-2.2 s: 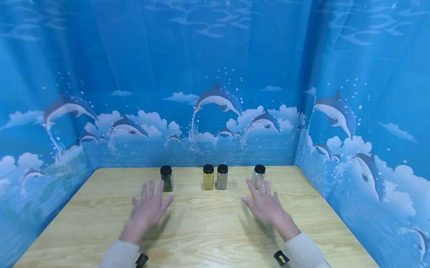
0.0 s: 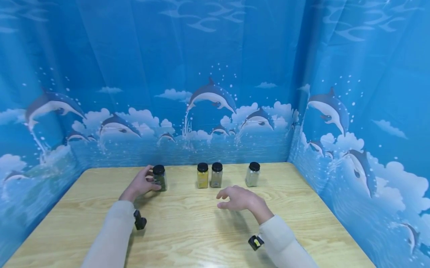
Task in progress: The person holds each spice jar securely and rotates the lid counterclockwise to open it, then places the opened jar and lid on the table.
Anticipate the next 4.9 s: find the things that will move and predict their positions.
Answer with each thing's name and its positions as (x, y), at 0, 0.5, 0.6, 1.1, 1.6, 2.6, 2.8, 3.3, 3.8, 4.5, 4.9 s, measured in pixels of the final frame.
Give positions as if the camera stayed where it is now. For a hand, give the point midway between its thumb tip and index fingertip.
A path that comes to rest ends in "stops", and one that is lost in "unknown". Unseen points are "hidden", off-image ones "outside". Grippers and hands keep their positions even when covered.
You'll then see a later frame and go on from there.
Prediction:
glass spice jar of green herbs: (160, 181) (162, 185) (162, 186) (165, 192) (170, 198) (175, 202) (177, 203) (182, 205) stops
black screw lid with white liner: (159, 169) (160, 173) (161, 174) (163, 180) (169, 186) (174, 189) (176, 190) (181, 192) stops
left hand: (158, 178) (161, 180) (161, 181) (162, 187) (169, 197) (173, 200) (174, 200) (179, 203) (181, 207) stops

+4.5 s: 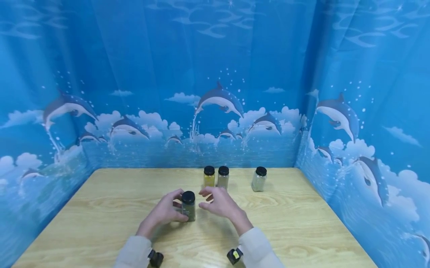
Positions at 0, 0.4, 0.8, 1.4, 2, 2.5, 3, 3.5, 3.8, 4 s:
right hand: (198, 200) (193, 197) (189, 199) stops

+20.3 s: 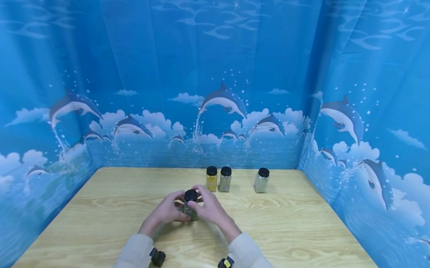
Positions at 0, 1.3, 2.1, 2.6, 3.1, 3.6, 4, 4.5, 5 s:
glass spice jar of green herbs: (191, 208) (189, 207) (172, 201) (164, 196) (160, 194) stops
black screw lid with white liner: (191, 195) (197, 188) (188, 203) (173, 218) (165, 225) (159, 226) (156, 225) stops
left hand: (191, 210) (188, 210) (171, 202) (164, 197) (158, 195) (156, 194) (156, 195) (156, 195) (152, 183)
right hand: (189, 196) (195, 188) (185, 203) (170, 220) (163, 227) (156, 230) (152, 229) (149, 230) (164, 215)

